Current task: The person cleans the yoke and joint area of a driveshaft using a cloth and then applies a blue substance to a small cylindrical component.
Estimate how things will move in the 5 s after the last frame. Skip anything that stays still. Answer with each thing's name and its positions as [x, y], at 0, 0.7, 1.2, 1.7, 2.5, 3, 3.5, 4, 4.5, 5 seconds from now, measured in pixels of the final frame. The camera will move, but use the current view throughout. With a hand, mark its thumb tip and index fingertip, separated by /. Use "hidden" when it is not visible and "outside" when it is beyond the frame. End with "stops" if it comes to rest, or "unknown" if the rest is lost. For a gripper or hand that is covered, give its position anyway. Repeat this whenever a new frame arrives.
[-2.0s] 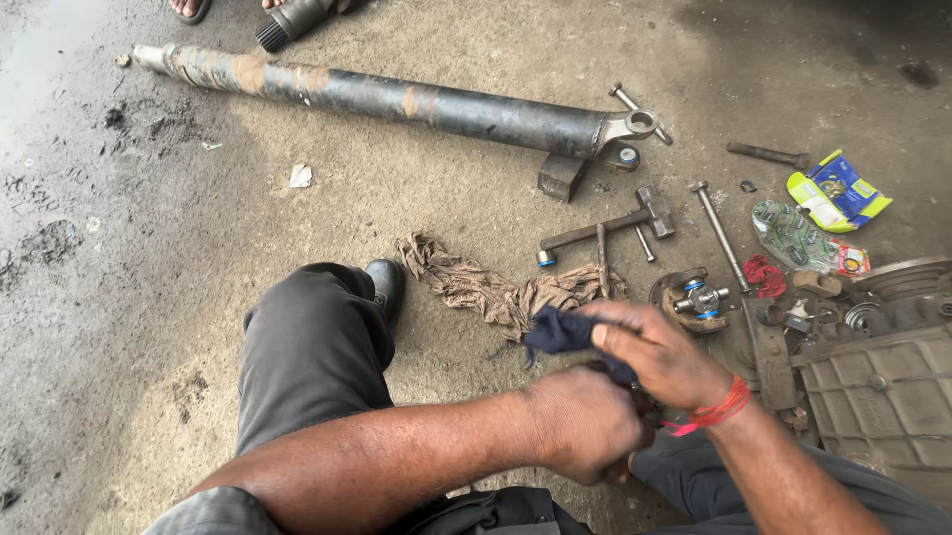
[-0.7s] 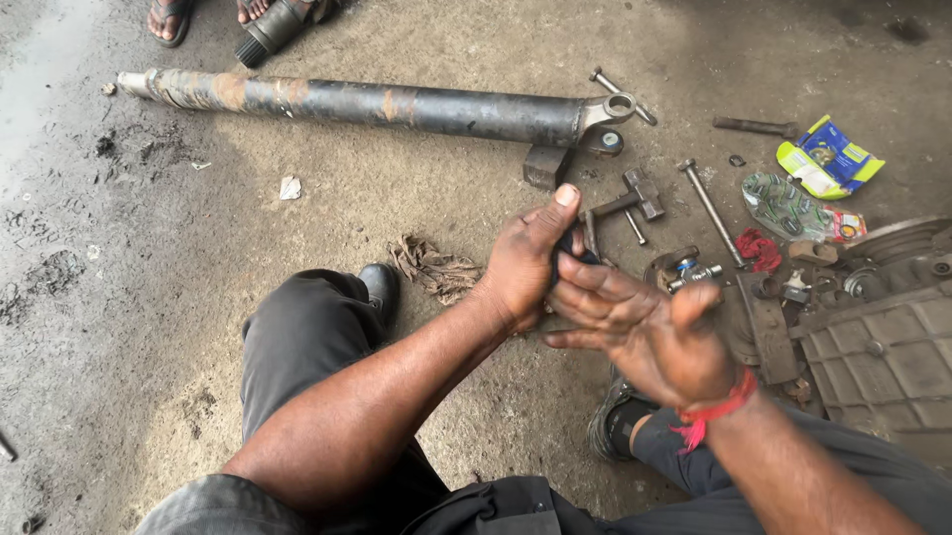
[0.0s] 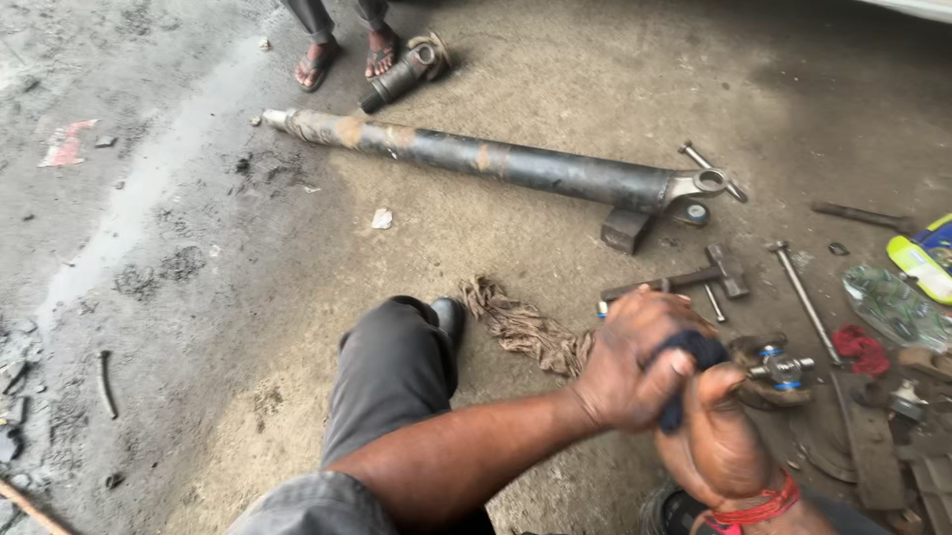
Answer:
dark blue cloth: [690, 361] [625, 299] [646, 300] [785, 317] [672, 342] [690, 364] [630, 305] [684, 389] [656, 317] [625, 405]
left hand: [683, 350]/[694, 331] [629, 272]/[630, 267] [639, 282]/[642, 251] [564, 246]/[691, 265] [599, 262]/[717, 300] [614, 288]/[695, 305] [604, 238]/[622, 286] [709, 429]/[741, 347] [640, 315]/[651, 311] [662, 360]/[680, 360]
right hand: [742, 373]/[655, 330] [725, 304]/[833, 213] [850, 348]/[784, 246] [770, 314]/[771, 283] [662, 381]/[674, 374] [715, 299]/[720, 329] [782, 358]/[625, 311] [760, 346]/[647, 304] [633, 406]/[597, 345] [613, 389]/[681, 278]

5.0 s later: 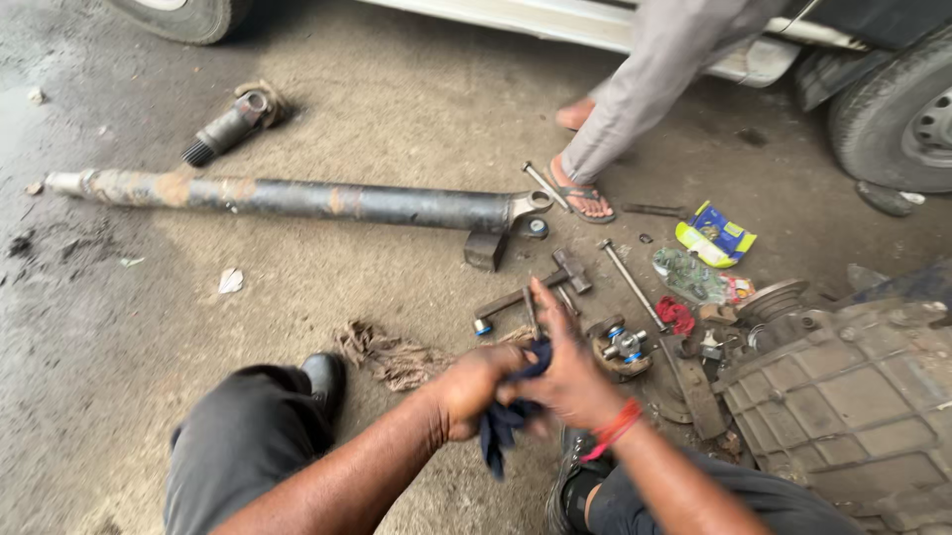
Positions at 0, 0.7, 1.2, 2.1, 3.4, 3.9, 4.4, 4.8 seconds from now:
dark blue cloth: [510, 409] [503, 347] [490, 340] [567, 363] [547, 307] [553, 304] [499, 320] [519, 319]
left hand: [531, 358]/[546, 355] [522, 346]/[494, 305] [470, 273]/[503, 295] [492, 276]/[526, 308] [541, 313]/[532, 303] [530, 294]/[519, 284] [501, 283]/[505, 277] [528, 301]/[521, 271]
right hand: [497, 397]/[531, 284] [512, 391]/[513, 322] [495, 381]/[511, 294] [561, 297]/[560, 323] [579, 277]/[575, 269] [605, 288]/[587, 281] [531, 380]/[519, 278] [550, 334]/[549, 275]

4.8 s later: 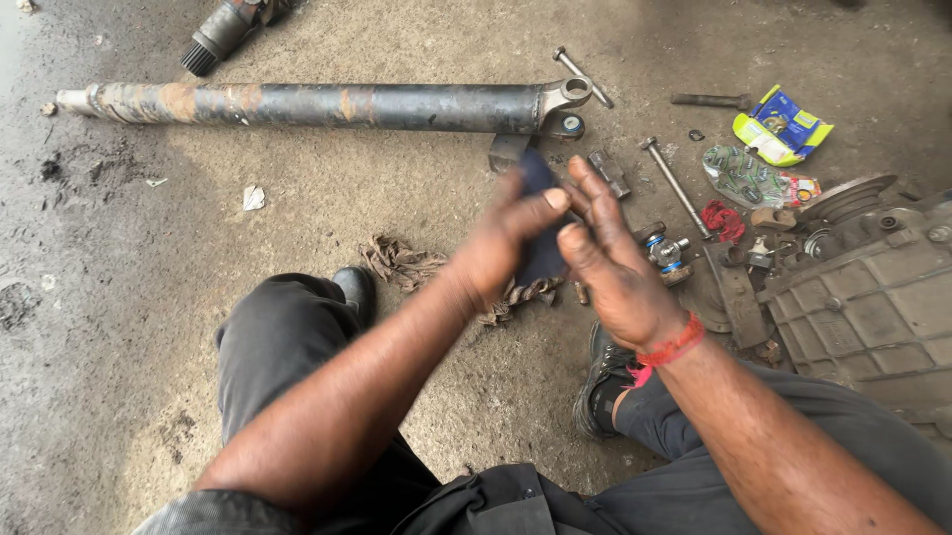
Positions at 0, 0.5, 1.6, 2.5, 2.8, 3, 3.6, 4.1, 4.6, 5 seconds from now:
dark blue cloth: [540, 223] [595, 290] [556, 284] [571, 267] [565, 270] [562, 298] [513, 250] [519, 244] [568, 270] [565, 280]
left hand: [550, 202]/[543, 168] [548, 218]/[537, 222] [559, 251]/[546, 274] [551, 233]/[541, 186] [557, 229]/[537, 181] [558, 226]/[545, 186] [498, 180]/[525, 199] [486, 177]/[518, 203] [543, 223]/[553, 175] [551, 213]/[543, 202]
right hand: [574, 237]/[575, 169] [591, 217]/[581, 240] [538, 247]/[525, 213] [549, 233]/[561, 238] [552, 252]/[551, 222] [552, 257]/[546, 239] [500, 351]/[531, 189] [675, 204]/[585, 180] [552, 254]/[559, 200] [564, 230]/[549, 228]

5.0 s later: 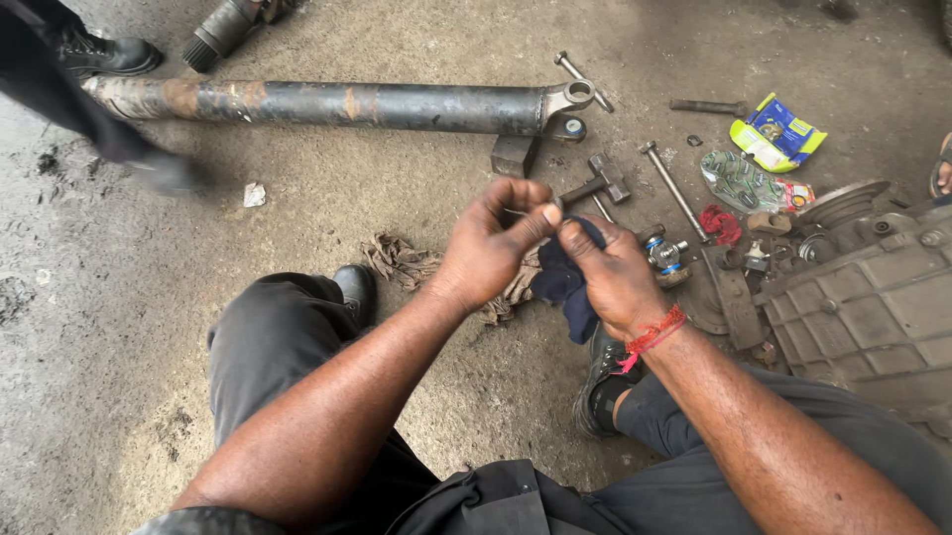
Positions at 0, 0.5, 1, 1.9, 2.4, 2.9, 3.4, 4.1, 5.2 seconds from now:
dark blue cloth: [567, 279] [559, 282] [564, 289] [560, 297] [560, 294] [564, 268] [532, 294] [512, 275] [499, 92]
long steel driveshaft with yoke: [339, 104] [339, 104] [339, 104] [339, 104] [339, 104] [339, 104] [339, 104] [339, 104] [431, 68]
flat metal washer: hidden hidden hidden [504, 216] [554, 233] [614, 194] [585, 222] [586, 238] [577, 120]
left hand: [554, 211]/[545, 200] [380, 96]/[427, 104] [79, 112]/[204, 42] [436, 150]/[520, 157] [502, 181]/[559, 187] [557, 283]/[582, 248] [558, 245]/[560, 229] [570, 255]/[558, 254] [515, 90]/[495, 89]
right hand: [567, 229]/[551, 227] [562, 268]/[554, 239] [565, 272]/[554, 245] [544, 253]/[551, 234] [561, 233]/[565, 238] [615, 199]/[622, 200] [592, 228]/[593, 204] [587, 252]/[591, 242] [578, 129]/[581, 112]

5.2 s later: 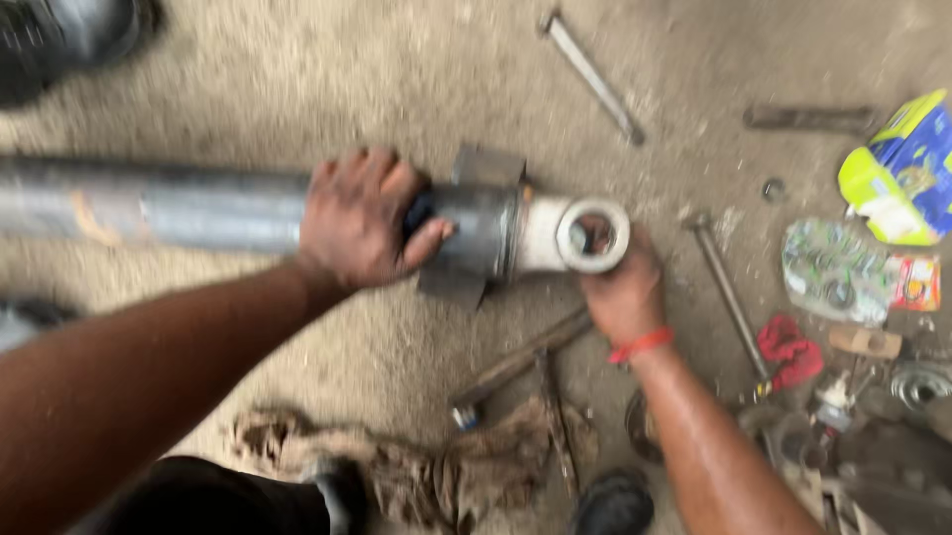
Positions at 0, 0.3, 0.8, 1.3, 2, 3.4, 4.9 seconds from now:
long steel driveshaft with yoke: [253, 208] [260, 223] [254, 228] [274, 223] [254, 222] stops
flat metal washer: [580, 238] [566, 234] [559, 246] [615, 274] hidden hidden hidden
left hand: [447, 221]/[410, 190] [443, 232]/[410, 204] [437, 235]/[407, 202] [440, 229]/[411, 195] [436, 234]/[404, 203] stops
right hand: [581, 254]/[588, 221] [567, 252]/[574, 226] [569, 240]/[581, 229] [615, 283]/[624, 280] [605, 260]/[602, 247] [562, 274]/[562, 239] [566, 260]/[561, 246]

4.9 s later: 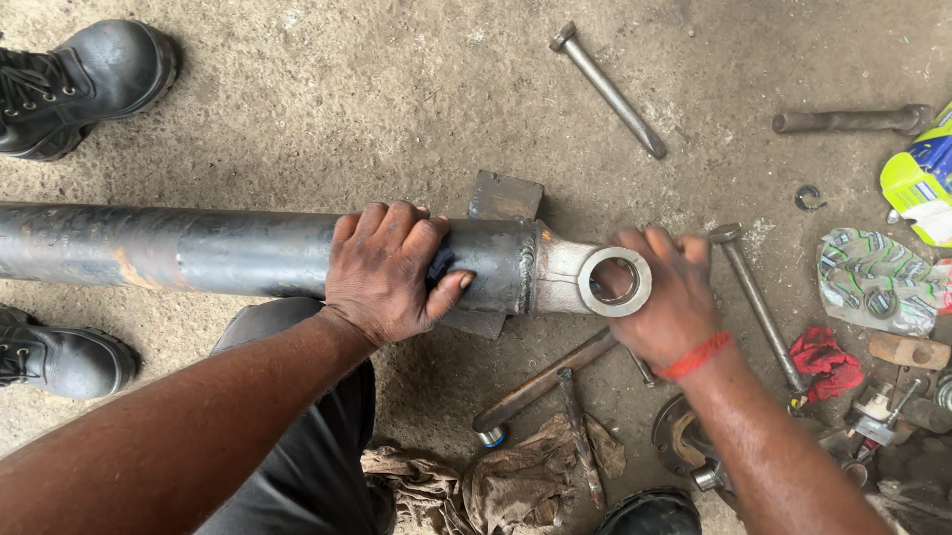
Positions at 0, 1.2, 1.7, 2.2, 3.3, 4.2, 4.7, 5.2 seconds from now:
dark blue cloth: [440, 263] [441, 267] [437, 248] [437, 250] outside outside outside outside
long steel driveshaft with yoke: [275, 254] [286, 256] [339, 261] [310, 319] [126, 476] stops
bearing cup with blue seal: [492, 435] [492, 435] [492, 435] [492, 435] outside outside outside outside
left hand: [469, 274]/[436, 233] [470, 275]/[438, 235] [464, 256]/[426, 221] [456, 263]/[431, 226] outside [684, 519]/outside [694, 502]/outside [711, 533]/outside
right hand: [607, 289]/[602, 274] [593, 294]/[612, 273] [635, 290]/[649, 282] [670, 407]/[670, 404] outside outside outside outside

